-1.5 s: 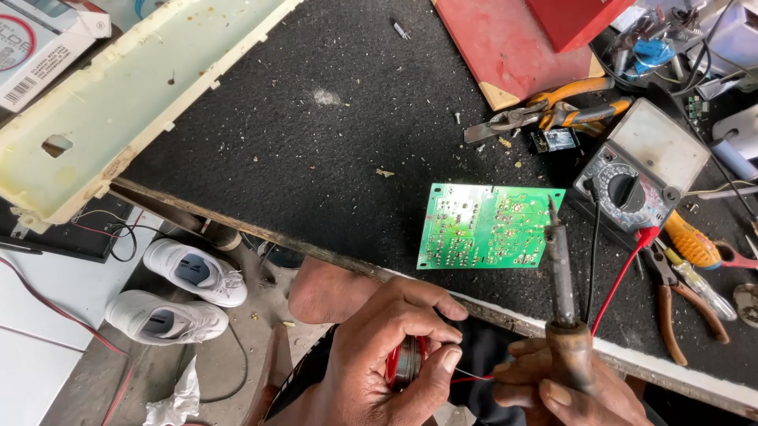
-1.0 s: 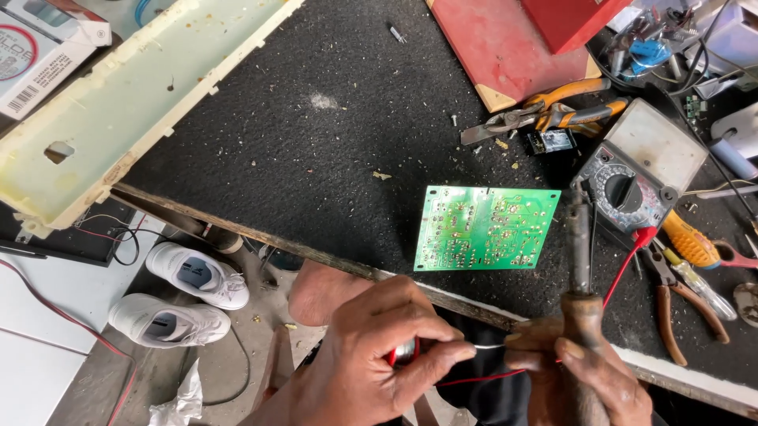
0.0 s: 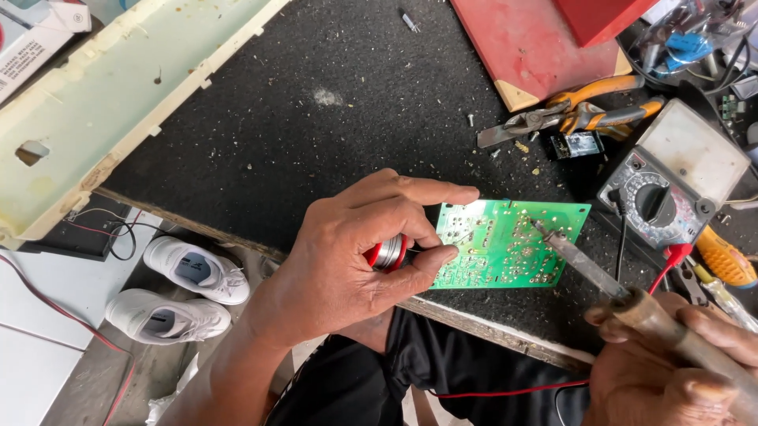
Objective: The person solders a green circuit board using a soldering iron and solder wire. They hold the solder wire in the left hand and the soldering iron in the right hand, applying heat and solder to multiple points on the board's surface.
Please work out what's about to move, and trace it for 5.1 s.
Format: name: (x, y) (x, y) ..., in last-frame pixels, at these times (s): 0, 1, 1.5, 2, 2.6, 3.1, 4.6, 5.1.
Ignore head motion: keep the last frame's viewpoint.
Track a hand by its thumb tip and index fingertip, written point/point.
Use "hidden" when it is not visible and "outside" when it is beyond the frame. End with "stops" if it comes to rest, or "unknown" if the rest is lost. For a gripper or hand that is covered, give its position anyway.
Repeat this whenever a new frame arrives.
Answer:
soldering iron with wooden handle: (634, 305) (605, 299) (619, 319) (591, 309) (583, 307) (586, 299) (589, 293) (589, 293)
right hand: (727, 387)/(700, 321) (679, 353)/(672, 313) (713, 382)/(680, 327) (661, 363)/(653, 329) (648, 354)/(640, 322) (651, 337)/(639, 304) (661, 330)/(639, 296) (659, 329)/(640, 297)

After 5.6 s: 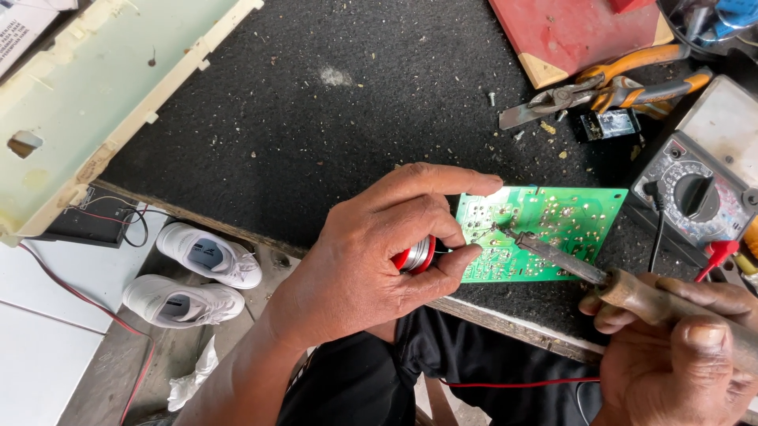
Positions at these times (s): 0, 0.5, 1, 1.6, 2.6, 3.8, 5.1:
red spool of solder wire: (413, 253) (412, 253) (412, 255) (415, 260) (420, 255) (422, 259) (434, 255)
left hand: (477, 249)/(448, 256) (479, 249)/(449, 255) (476, 249)/(448, 257) (480, 248)/(460, 255) (483, 243)/(470, 241) (477, 235)/(470, 244) (482, 230)/(471, 242)
right hand: (703, 331)/(681, 294) (703, 330)/(679, 289) (701, 330)/(679, 292) (695, 328)/(677, 291) (692, 324)/(677, 291) stops

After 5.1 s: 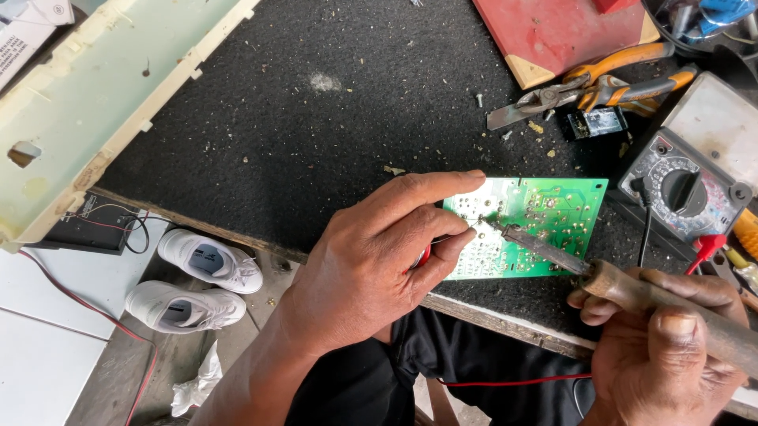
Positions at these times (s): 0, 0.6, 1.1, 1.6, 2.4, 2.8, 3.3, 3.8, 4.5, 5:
soldering iron with wooden handle: (604, 279) (604, 279) (602, 280) (619, 285) (616, 283) (616, 285) (608, 285) stops
red spool of solder wire: (420, 254) (416, 257) (415, 257) (416, 258) (406, 251) (405, 257) (415, 261) (419, 261) (419, 259) (414, 256)
left hand: (467, 229)/(457, 241) (463, 232)/(456, 242) (459, 231)/(454, 243) (461, 232)/(459, 241) (466, 232)/(453, 231) (454, 238)/(450, 242) (462, 236)/(451, 249) (464, 239)/(456, 246) (465, 233)/(456, 243) (464, 232)/(457, 239)
right hand: (674, 316)/(664, 282) (671, 316)/(660, 285) (672, 317)/(663, 286) (695, 329)/(684, 289) (690, 323)/(679, 286) (688, 325)/(676, 289) (678, 321)/(666, 289) (673, 319)/(665, 288) stops

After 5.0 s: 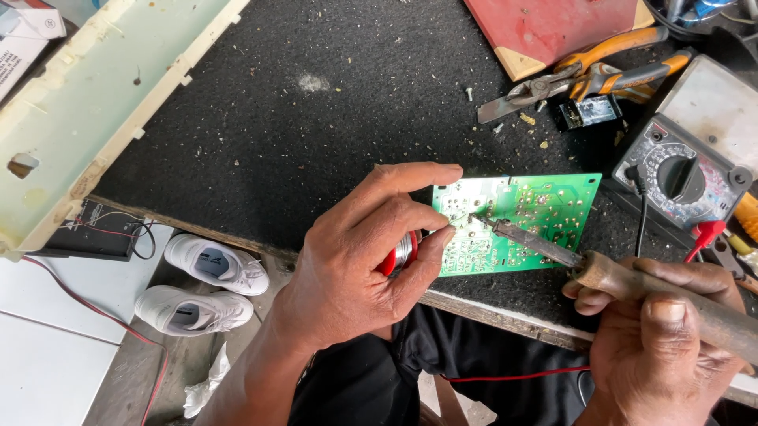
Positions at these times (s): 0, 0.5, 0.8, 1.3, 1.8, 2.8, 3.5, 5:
soldering iron with wooden handle: (598, 271) (597, 272) (597, 271) (598, 271) (597, 271) (632, 274) (627, 272) (593, 270)
right hand: (663, 306)/(657, 277) (662, 304)/(657, 278) (662, 306)/(657, 277) (662, 306)/(655, 279) (665, 306)/(655, 279) (721, 322)/(696, 283) (707, 316)/(688, 278) (653, 317)/(654, 276)

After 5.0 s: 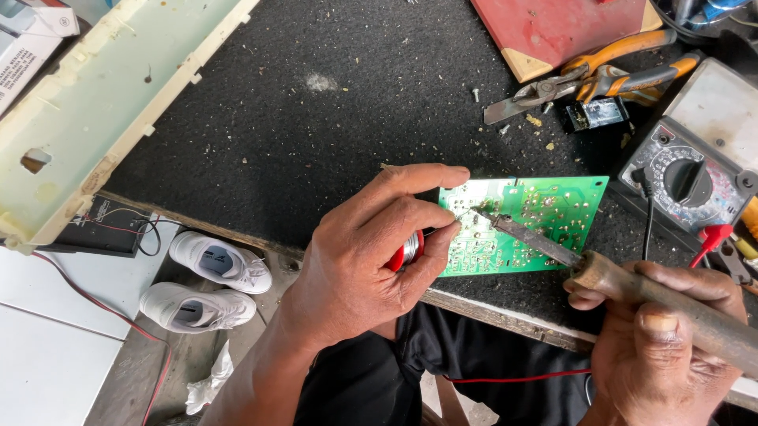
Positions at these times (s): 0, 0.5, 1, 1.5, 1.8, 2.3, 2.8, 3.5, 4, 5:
soldering iron with wooden handle: (598, 272) (597, 273) (599, 272) (595, 272) (595, 272) (595, 273) (595, 274) (595, 275) (606, 282) (662, 278)
right hand: (659, 320)/(660, 279) (654, 317)/(656, 279) (657, 322)/(662, 280) (651, 316)/(656, 279) (651, 316)/(656, 279) (646, 316)/(656, 281) (648, 317)/(654, 280) (648, 321)/(657, 280) (660, 332)/(665, 279) (733, 323)/(701, 270)

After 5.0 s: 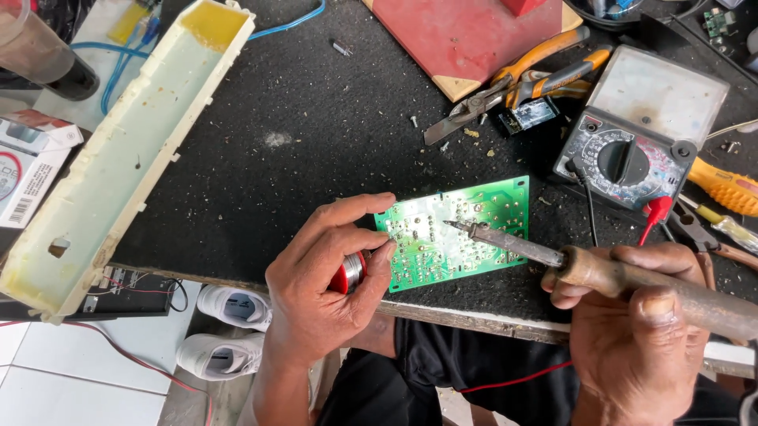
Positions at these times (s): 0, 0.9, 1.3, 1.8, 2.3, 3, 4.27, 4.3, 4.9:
right hand: (651, 306)/(628, 258) (661, 307)/(633, 260) (669, 312)/(636, 261) (672, 311)/(637, 264) (670, 310)/(635, 262) (671, 312)/(636, 264) (657, 309)/(632, 264) stops

